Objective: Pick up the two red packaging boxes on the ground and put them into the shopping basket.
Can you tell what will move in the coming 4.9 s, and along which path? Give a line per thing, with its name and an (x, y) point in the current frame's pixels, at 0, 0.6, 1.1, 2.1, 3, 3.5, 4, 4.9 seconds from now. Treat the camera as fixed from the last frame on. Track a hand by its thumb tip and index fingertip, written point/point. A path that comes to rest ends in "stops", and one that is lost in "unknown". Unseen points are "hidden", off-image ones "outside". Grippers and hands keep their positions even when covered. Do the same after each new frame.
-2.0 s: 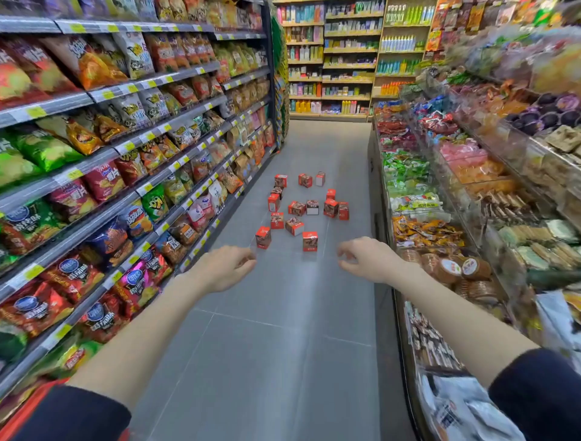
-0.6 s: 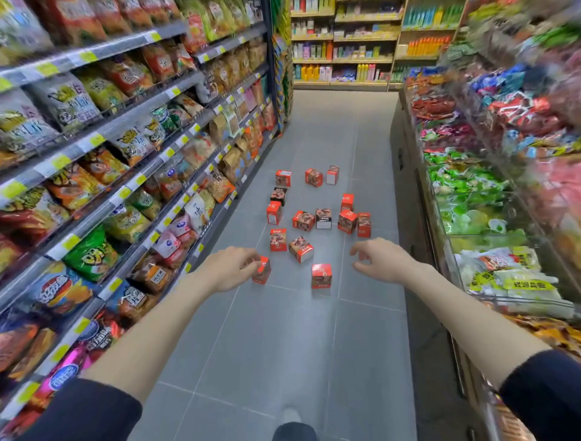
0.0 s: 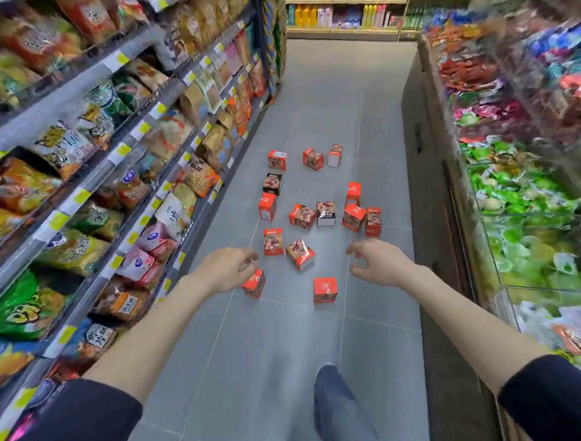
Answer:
red packaging box: (254, 283) (254, 283) (254, 283) (254, 279) (254, 277) (220, 251) (129, 337) hidden
red packaging box: (325, 290) (325, 290) (325, 290) (309, 280) (290, 267) (256, 233) (188, 268) hidden
left hand: (256, 260)/(257, 254) (261, 242)/(258, 236) (267, 270)/(263, 269) (264, 280)/(259, 273) (259, 277)/(243, 267) (224, 247)/(205, 234) (133, 341)/(78, 317) unknown
right hand: (350, 264)/(346, 248) (323, 243)/(320, 231) (314, 277)/(312, 264) (313, 285)/(307, 270) (293, 272)/(287, 256) (252, 241)/(249, 222) (200, 272)/(160, 252) unknown

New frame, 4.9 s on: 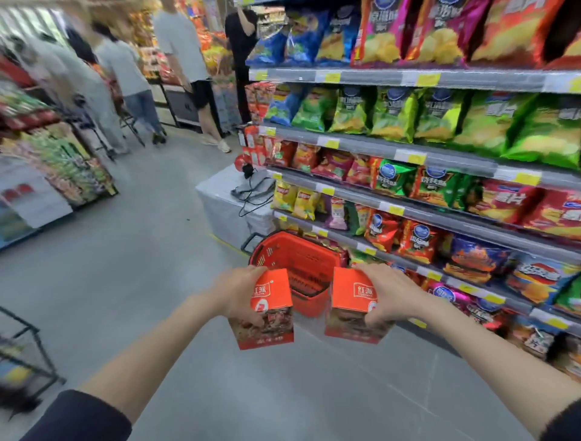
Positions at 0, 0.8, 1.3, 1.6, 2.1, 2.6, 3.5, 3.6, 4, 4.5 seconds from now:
red packaging box: (266, 308) (221, 205) (242, 179) (259, 198) (280, 242) (287, 261) (286, 260) (281, 255) stops
red packaging box: (357, 305) (267, 210) (273, 203) (280, 218) (296, 253) (299, 270) stops
left hand: (268, 317)/(269, 262) (222, 219)/(226, 195) (242, 195)/(254, 184) (258, 214)/(270, 200) (276, 254)/(288, 240) (284, 270)/(293, 258) (283, 272)/(295, 259) (284, 266)/(294, 255) (279, 213)/(289, 212) (271, 175)/(305, 178)
right hand: (361, 319)/(351, 264) (269, 216)/(266, 192) (271, 210)/(281, 192) (276, 224)/(289, 208) (294, 261)/(301, 246) (298, 278)/(304, 263) (295, 278)/(302, 261) (295, 273)/(301, 258) (297, 230)/(307, 221) (296, 211)/(322, 205)

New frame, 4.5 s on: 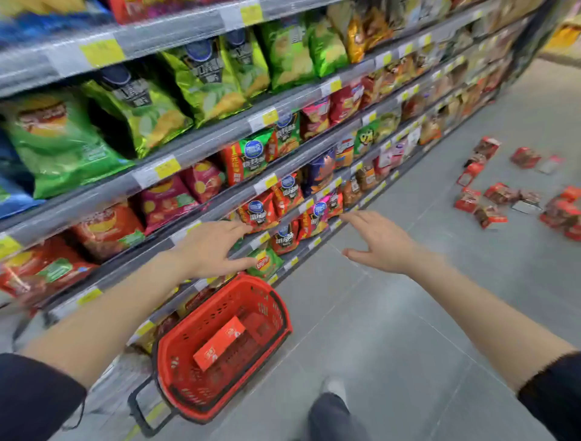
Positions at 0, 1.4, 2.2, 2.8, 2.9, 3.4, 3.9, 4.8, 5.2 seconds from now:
red packaging box: (490, 216) (490, 216) (490, 216) (490, 216) (490, 216) (490, 216) (499, 219) (500, 209) (502, 210)
left hand: (259, 261)/(255, 221) outside outside (522, 172)/(512, 173) (512, 181)/(503, 181) (489, 201)/(485, 198) (479, 206)/(479, 201) (468, 208)/(472, 196) (469, 201)/(475, 192)
right hand: (342, 252)/(343, 216) outside outside (543, 182)/(545, 177) (532, 191)/(534, 185) (500, 212)/(492, 204) (503, 215)/(498, 213) (509, 214)/(507, 202) (510, 215)/(509, 203)

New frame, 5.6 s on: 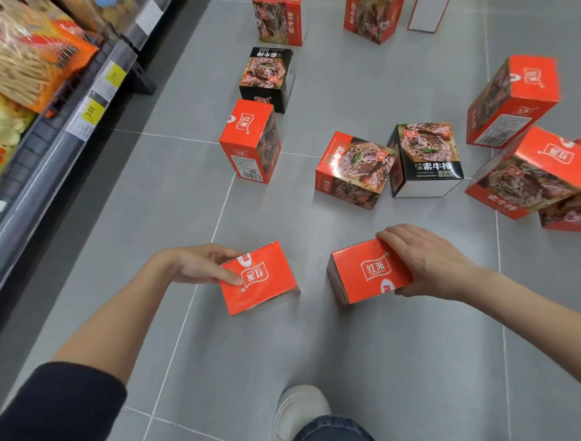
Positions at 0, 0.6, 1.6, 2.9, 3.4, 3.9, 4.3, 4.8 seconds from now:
left hand: (244, 286)/(259, 272) (265, 306)/(249, 253) unknown
right hand: (400, 300)/(383, 241) (382, 291)/(370, 238) unknown

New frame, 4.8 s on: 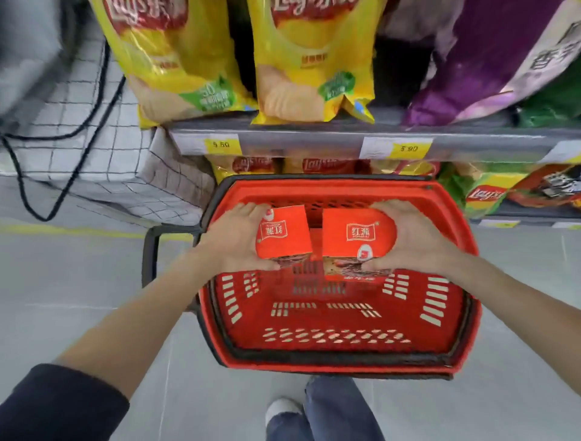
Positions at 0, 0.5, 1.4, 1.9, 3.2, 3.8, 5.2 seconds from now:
red packaging box: (358, 240) (339, 227) (341, 235) (341, 235) hidden hidden hidden
left hand: (281, 267)/(270, 204) (285, 257)/(279, 204) (261, 240)/(250, 172) unknown
right hand: (361, 271)/(369, 204) (341, 254)/(349, 207) (391, 255)/(401, 174) unknown

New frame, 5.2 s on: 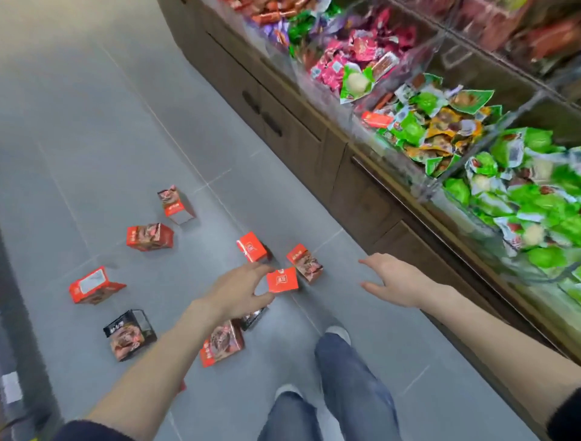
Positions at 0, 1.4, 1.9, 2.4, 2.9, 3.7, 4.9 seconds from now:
red packaging box: (305, 263) (321, 262) (317, 265) (316, 266) (318, 263) (137, 247) hidden
red packaging box: (282, 281) (282, 281) (282, 281) (285, 281) (277, 272) outside hidden
left hand: (273, 294)/(274, 266) (318, 272)/(320, 248) (313, 276)/(314, 254) (287, 295)/(281, 264) (278, 281)/(270, 253) outside unknown
right hand: (359, 279)/(359, 255) (328, 275)/(332, 250) (319, 276)/(318, 255) (317, 278)/(317, 254) (321, 276)/(320, 249) (119, 272)/(98, 195) unknown

